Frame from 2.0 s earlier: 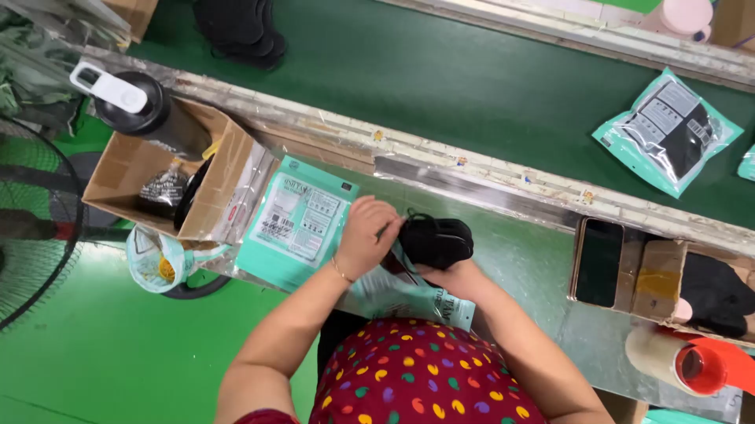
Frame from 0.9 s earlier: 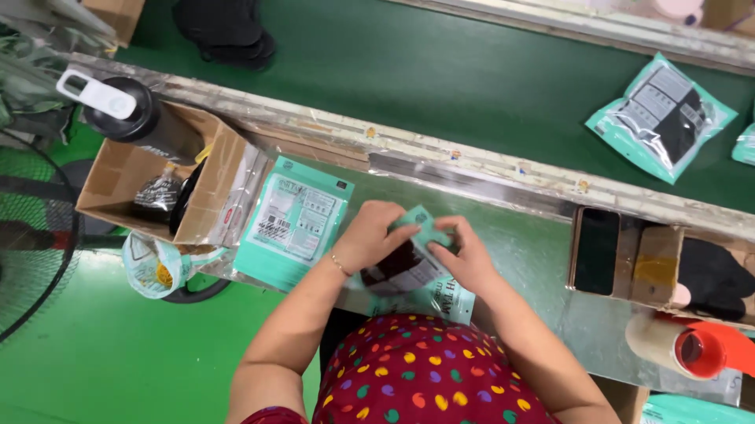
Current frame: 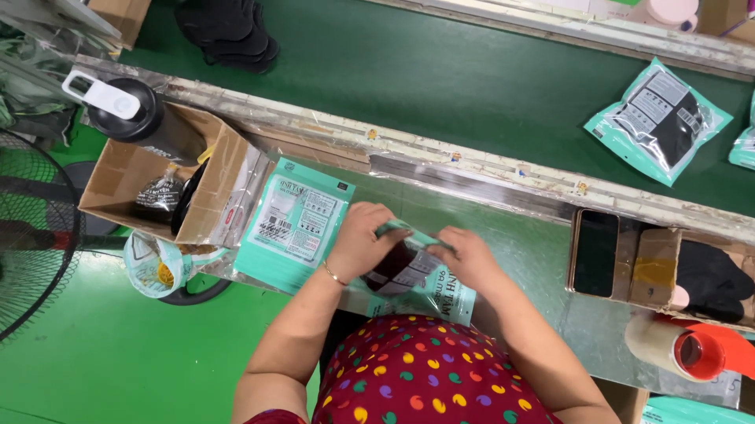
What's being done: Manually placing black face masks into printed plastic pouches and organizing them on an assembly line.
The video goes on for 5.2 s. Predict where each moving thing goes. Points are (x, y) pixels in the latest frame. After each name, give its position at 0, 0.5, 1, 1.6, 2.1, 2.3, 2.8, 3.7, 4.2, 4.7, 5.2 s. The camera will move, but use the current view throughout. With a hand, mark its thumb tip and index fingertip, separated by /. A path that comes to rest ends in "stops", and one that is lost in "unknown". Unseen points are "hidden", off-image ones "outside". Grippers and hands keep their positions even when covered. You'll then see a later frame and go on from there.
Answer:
stack of black face masks: (395, 263) (506, 141) (679, 146) stops
teal printed plastic pouch: (401, 261) (504, 149) (665, 147) stops
stack of black face masks: (228, 32) (228, 32) (228, 32) (228, 32) (356, 65) (444, 204) (434, 215) (433, 227) (443, 214) (415, 223) (390, 244)
teal printed plastic pouch: (294, 224) (294, 224) (294, 224) (294, 224) (294, 224) (294, 224) (294, 224) (290, 221) (372, 195) (391, 237) (395, 244)
left hand: (408, 235)/(397, 231) (361, 198)/(354, 178) (378, 217)/(377, 201) (345, 91)/(296, 38) (363, 101)/(375, 91) (419, 232)/(444, 224) (412, 255)/(408, 183) (324, 189)/(314, 185) (395, 246)/(403, 237) (379, 203)/(379, 206) (397, 197)/(384, 206)
right hand: (430, 252)/(431, 245) (506, 200)/(500, 201) (431, 257)/(433, 236) (453, 267)/(456, 236) (458, 235)/(473, 204) (463, 216)/(465, 189) (428, 242)/(432, 214) (436, 249)/(432, 231) (422, 236)/(420, 225) (417, 251)/(412, 240) (421, 250)/(420, 241)

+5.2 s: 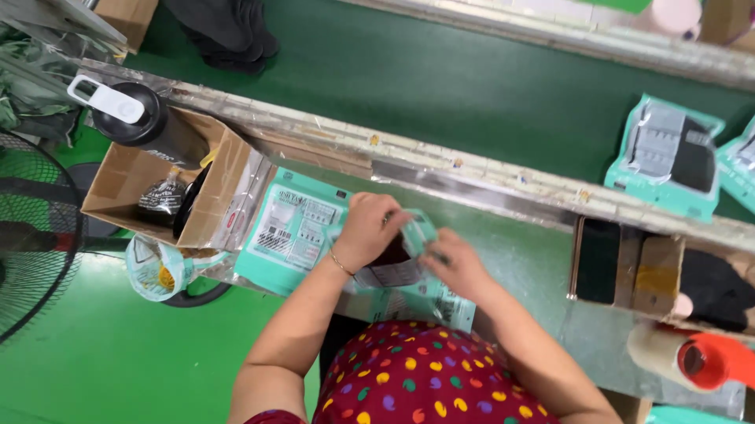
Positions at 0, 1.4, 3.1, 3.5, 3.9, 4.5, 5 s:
stack of black face masks: (392, 250) (656, 108) stops
teal printed plastic pouch: (396, 250) (645, 104) stops
left hand: (400, 204)/(387, 212) (359, 201)/(358, 181) unknown
right hand: (423, 256)/(422, 247) (484, 210)/(475, 204) (721, 259)/(736, 246) (750, 297)/(741, 288) outside (737, 246)/(748, 234) (411, 231)/(408, 211)

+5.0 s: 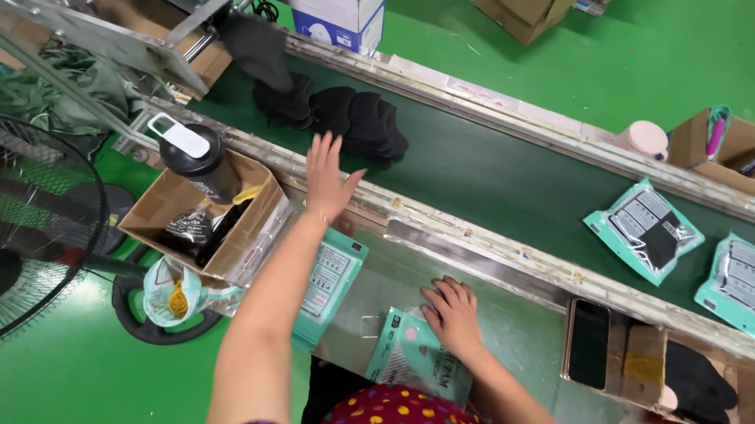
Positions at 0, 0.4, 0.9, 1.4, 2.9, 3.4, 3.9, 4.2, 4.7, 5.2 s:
stack of black face masks: (360, 122) (354, 111) (420, 290) (421, 307) (451, 286) (419, 314) (388, 328) (391, 342) (393, 339) (437, 261)
teal printed plastic pouch: (326, 283) (326, 283) (326, 283) (326, 283) (377, 281) (389, 325) (394, 314) (400, 336) (400, 335) (443, 266)
left hand: (361, 171)/(339, 137) (364, 138)/(375, 122) (400, 311)/(392, 251) (393, 317)/(406, 281) (385, 317)/(397, 311) (399, 292)/(397, 288) (392, 268)/(389, 271) (417, 315)/(413, 309) (414, 309)/(405, 303) (379, 229)/(375, 209)
right hand: (425, 310)/(425, 290) (425, 305)/(427, 285) (425, 318)/(442, 274) (410, 336)/(436, 276) (437, 296)/(439, 283) (409, 341)/(407, 315) (419, 328)/(411, 317) (418, 317)/(415, 311) (416, 316)/(416, 311) (479, 293)/(476, 299)

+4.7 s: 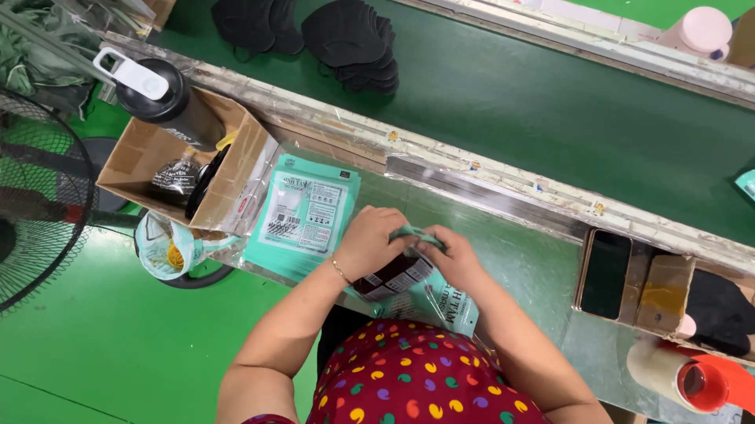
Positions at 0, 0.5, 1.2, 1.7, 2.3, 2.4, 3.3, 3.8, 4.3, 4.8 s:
stack of black face masks: (393, 271) (441, 189) (611, 112) stops
teal printed plastic pouch: (398, 266) (446, 194) (607, 104) stops
stack of black face masks: (352, 45) (352, 45) (436, 164) (427, 220) (441, 228) (433, 231) (424, 220) (386, 266) (389, 257) (544, 148)
teal printed plastic pouch: (301, 218) (301, 218) (301, 218) (301, 218) (310, 218) (310, 216) (380, 240) (392, 266) (395, 256) (545, 151)
left hand: (411, 239)/(403, 235) (368, 158)/(361, 137) (398, 181)/(428, 160) (411, 255)/(406, 185) (329, 186)/(318, 178) (331, 184)/(318, 180) (385, 197)/(382, 200) (414, 234)/(407, 228) (404, 223)/(396, 221) (337, 210)/(333, 188)
right hand: (419, 247)/(418, 242) (486, 218)/(484, 226) (452, 204)/(476, 174) (424, 241)/(438, 209) (433, 242)/(433, 221) (443, 255)/(442, 230) (428, 240)/(426, 239) (424, 251)/(427, 218) (422, 247)/(430, 244) (544, 207)/(540, 199)

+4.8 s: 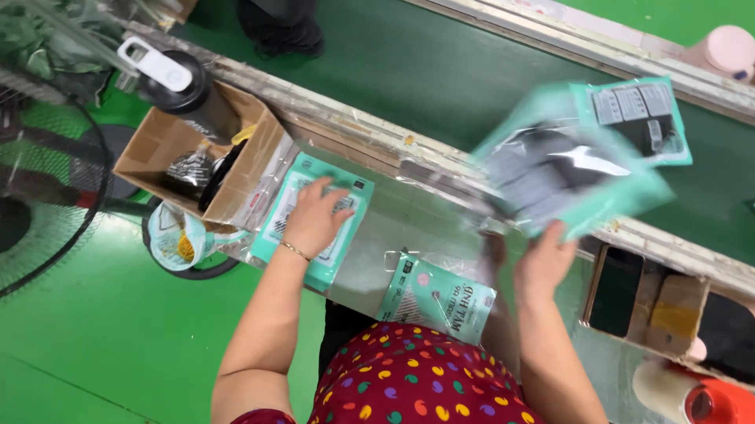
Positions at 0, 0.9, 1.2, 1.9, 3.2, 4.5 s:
stack of black face masks: (566, 163) (747, 173) stops
teal printed plastic pouch: (569, 165) (741, 161) stops
stack of black face masks: (281, 26) (372, 34) (414, 98) (435, 233) (459, 216) (418, 262)
teal printed plastic pouch: (314, 218) (314, 218) (314, 218) (314, 218) (382, 217) (420, 254)
left hand: (352, 210)/(349, 187) (406, 90)/(383, 40) (403, 127)/(416, 119) (415, 244)/(417, 202) (415, 226)/(409, 197) (427, 233)/(419, 224)
right hand: (559, 221)/(556, 213) (439, 231)/(441, 227) (449, 220)/(474, 195) (432, 259)/(447, 222) (429, 243)/(432, 220) (439, 251)/(447, 222)

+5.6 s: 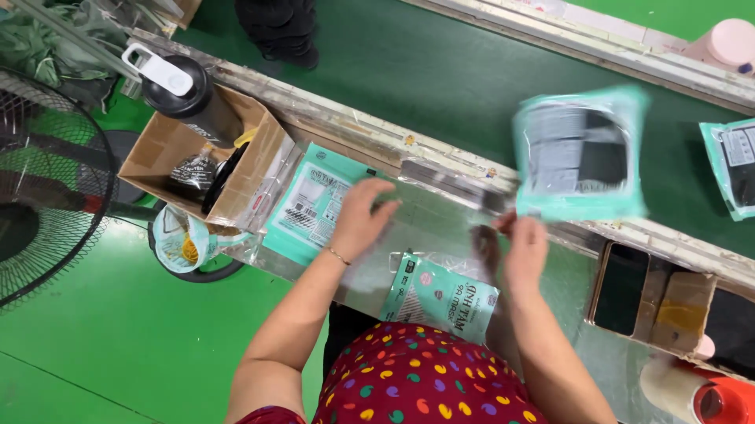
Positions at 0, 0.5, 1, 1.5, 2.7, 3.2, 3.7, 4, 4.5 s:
stack of black face masks: (590, 151) (753, 175) stops
teal printed plastic pouch: (580, 155) (748, 162) stops
stack of black face masks: (278, 31) (278, 31) (278, 31) (374, 42) (442, 243) (458, 230) (469, 213) (461, 227) (409, 264)
teal printed plastic pouch: (316, 206) (316, 206) (316, 206) (316, 206) (316, 206) (328, 210) (385, 200) (397, 225) (398, 268)
left hand: (396, 205)/(391, 188) (370, 202)/(362, 176) (371, 199)/(362, 174) (409, 113)/(379, 44) (414, 235)/(411, 193) (347, 181)/(336, 174) (396, 238)/(402, 235) (413, 213)/(403, 184) (433, 238)/(433, 235)
right hand: (519, 217)/(510, 212) (439, 237)/(441, 232) (439, 237)/(441, 232) (439, 240)/(441, 235) (438, 254)/(449, 223) (443, 251)/(442, 235) (452, 229)/(449, 219) (431, 247)/(437, 225) (421, 278)/(416, 272)

